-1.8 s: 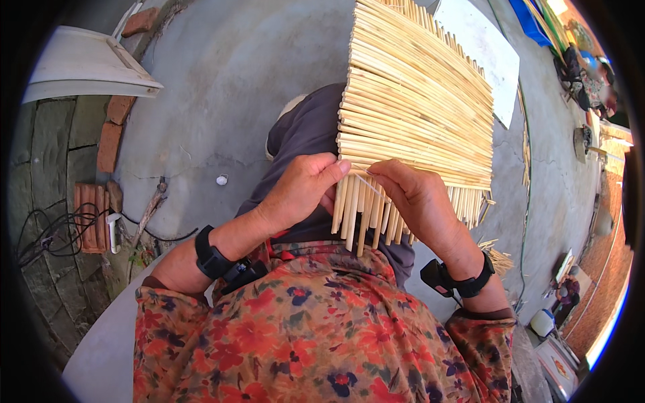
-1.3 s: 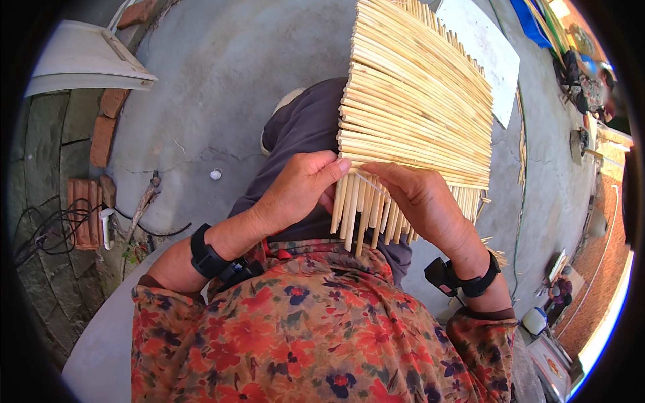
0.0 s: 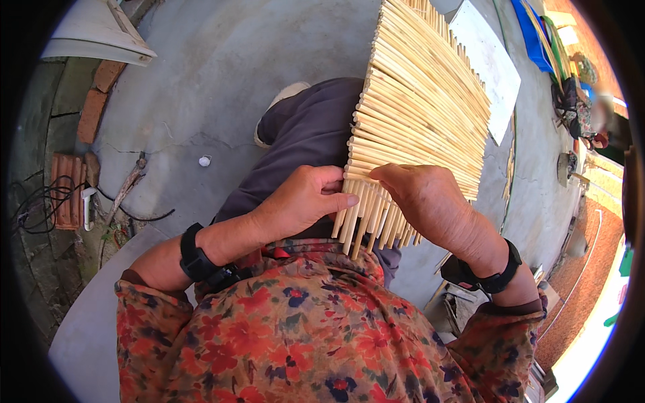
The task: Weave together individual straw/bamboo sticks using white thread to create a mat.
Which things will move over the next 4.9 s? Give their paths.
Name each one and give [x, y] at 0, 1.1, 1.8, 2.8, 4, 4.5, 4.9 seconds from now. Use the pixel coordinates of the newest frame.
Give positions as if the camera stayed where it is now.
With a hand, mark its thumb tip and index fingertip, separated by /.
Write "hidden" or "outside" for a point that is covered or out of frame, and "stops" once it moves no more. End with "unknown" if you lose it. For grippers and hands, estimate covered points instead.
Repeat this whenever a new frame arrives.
woven straw stick mat: [415, 126] [414, 126] [427, 127] [540, 134] [542, 197] [493, 144] [458, 134]
needle with white thread: hidden hidden hidden [554, 202] hidden hidden [518, 129]
left hand: [357, 194]/[360, 186] [358, 199]/[350, 204] [370, 201]/[364, 203] [497, 125]/[559, 116] [593, 190]/[589, 156] [536, 131]/[532, 107] [482, 123]/[493, 110]
right hand: [395, 186]/[381, 173] [399, 187]/[392, 176] [399, 178]/[403, 171] [527, 237]/[544, 227] [607, 234]/[618, 216] [572, 192]/[581, 174] [528, 183]/[538, 165]

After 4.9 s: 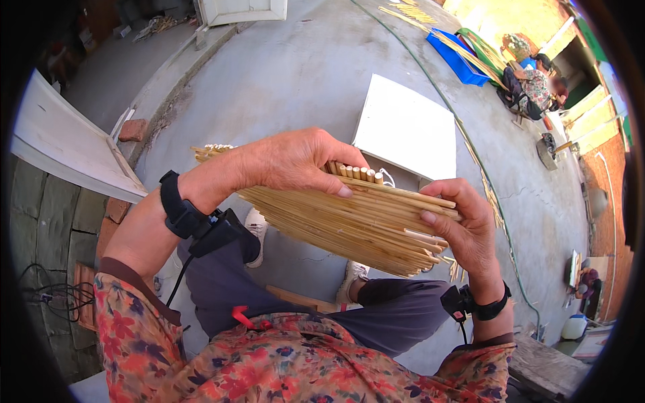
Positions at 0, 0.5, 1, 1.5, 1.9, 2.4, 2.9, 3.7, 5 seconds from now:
woven straw stick mat: [333, 214] [313, 243] [304, 251] [304, 254] [302, 253] [299, 254] [301, 251] [305, 244] [299, 247]
needle with white thread: [387, 177] [363, 237] [356, 255] [363, 262] hidden hidden hidden [379, 267] hidden
left hand: [349, 195]/[366, 177] [315, 257]/[339, 246] [316, 266]/[341, 253] [330, 273]/[348, 259] [333, 278]/[342, 265] [334, 283]/[337, 268] [332, 277]/[341, 261] [343, 271]/[353, 257] [336, 271]/[348, 257]
right hand: [423, 212]/[424, 192] [408, 239]/[404, 208] [352, 250]/[343, 218] [363, 256]/[345, 221] [363, 254]/[344, 223] [360, 254]/[341, 226] [362, 259]/[343, 223] [361, 289]/[351, 213] [368, 256]/[369, 251]

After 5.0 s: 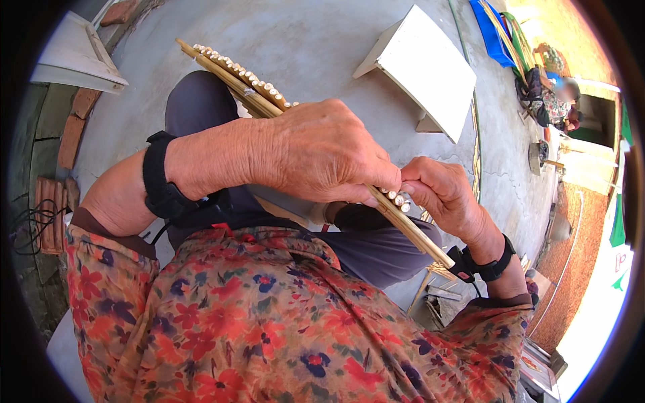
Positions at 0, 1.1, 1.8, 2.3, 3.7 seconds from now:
woven straw stick mat: [322, 156] [298, 172] [283, 170] [282, 169] [318, 151]
needle with white thread: hidden [363, 219] [359, 221] [342, 237] [360, 189]
left hand: [362, 196]/[380, 183] [332, 219]/[346, 207] [325, 221]/[328, 207] [325, 219]/[330, 204] [352, 178]/[366, 156]
right hand: [400, 187]/[401, 182] [384, 208]/[370, 205] [374, 221]/[372, 209] [379, 212]/[365, 203] [446, 141]/[445, 118]

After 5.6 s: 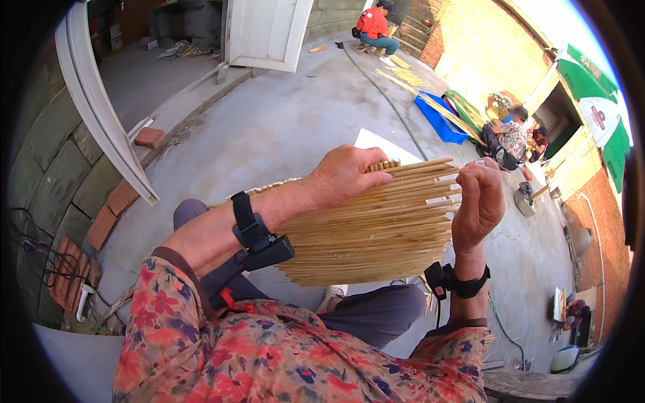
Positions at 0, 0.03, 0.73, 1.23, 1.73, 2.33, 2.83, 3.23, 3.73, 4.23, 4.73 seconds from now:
woven straw stick mat: [358, 224] [355, 222] [342, 237] [345, 231] [344, 223] [347, 232] [352, 236] [354, 238] [365, 229] [354, 220] [355, 193]
needle with white thread: hidden hidden [376, 246] [376, 228] [365, 229] [381, 228] [387, 233] [393, 238] [372, 229] hidden hidden
left hand: [384, 176]/[381, 164] [387, 177]/[383, 164] [360, 251]/[369, 240] [360, 235]/[367, 224] [362, 227]/[366, 215] [365, 238]/[369, 226] [373, 238]/[378, 227] [372, 243]/[379, 232] [370, 220]/[381, 210] [365, 215]/[377, 204] [351, 183]/[352, 185]
right hand: [449, 172]/[452, 173] [444, 177]/[446, 177] [372, 254]/[367, 266] [369, 237]/[366, 250] [380, 246]/[372, 259] [371, 244]/[368, 259] [383, 242]/[377, 254] [383, 251]/[379, 264] [466, 233]/[469, 218] [381, 227]/[390, 216] [372, 168]/[388, 171]

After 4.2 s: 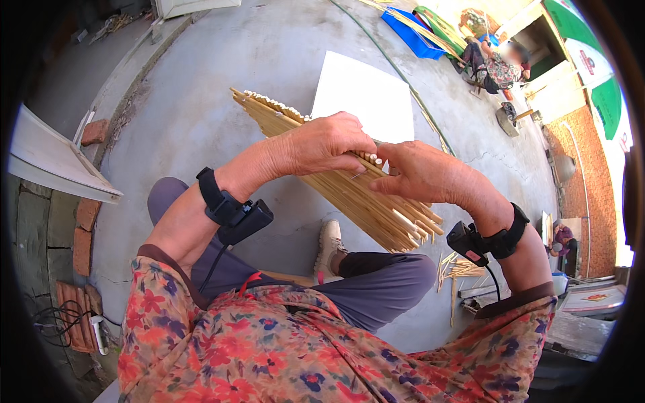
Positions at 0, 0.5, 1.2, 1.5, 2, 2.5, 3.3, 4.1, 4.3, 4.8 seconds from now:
woven straw stick mat: [341, 176] [338, 140] [319, 156] [315, 159] [299, 162] [294, 175] [267, 196] [250, 218] [250, 214] [259, 221]
needle with white thread: hidden hidden hidden hidden hidden hidden [294, 231] [264, 284] [268, 283] [280, 281]
left hand: [354, 168]/[368, 154] [332, 130]/[333, 131] [332, 130]/[332, 146] [293, 134]/[291, 151] [315, 152]/[320, 167] [295, 163]/[293, 180] [279, 202]/[296, 183] [259, 259]/[267, 234] [264, 257]/[268, 232] [273, 253]/[271, 231]
right hand: [377, 184]/[383, 165] [358, 109]/[376, 110] [339, 144]/[357, 139] [345, 159]/[364, 154] [315, 164]/[339, 160] [314, 179]/[335, 179] [315, 237]/[331, 231] [287, 299]/[278, 217] [291, 290]/[281, 213] [299, 284]/[289, 211]

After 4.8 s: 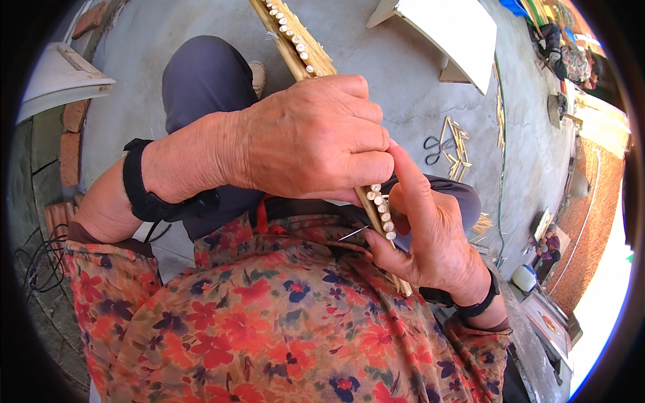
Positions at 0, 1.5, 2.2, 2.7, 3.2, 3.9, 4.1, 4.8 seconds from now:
woven straw stick mat: [338, 136] [378, 121] [406, 101] [392, 104] [407, 104] [416, 94] [422, 88] [422, 91]
needle with white thread: [354, 233] [393, 186] [493, 117] [460, 131] [457, 167] [511, 135] [526, 122] [475, 142]
left hand: [348, 188]/[362, 162] [394, 165]/[405, 128] [479, 98]/[468, 65] [448, 116]/[451, 97] [445, 103]/[445, 88] [459, 100]/[460, 88] [462, 95]/[463, 82] [450, 102]/[461, 86]
right hand: [373, 235]/[393, 138] [415, 207]/[450, 125] [503, 120]/[482, 125] [465, 128]/[459, 144] [444, 185]/[429, 199] [526, 147]/[522, 140] [527, 128]/[523, 120] [497, 152]/[491, 144]

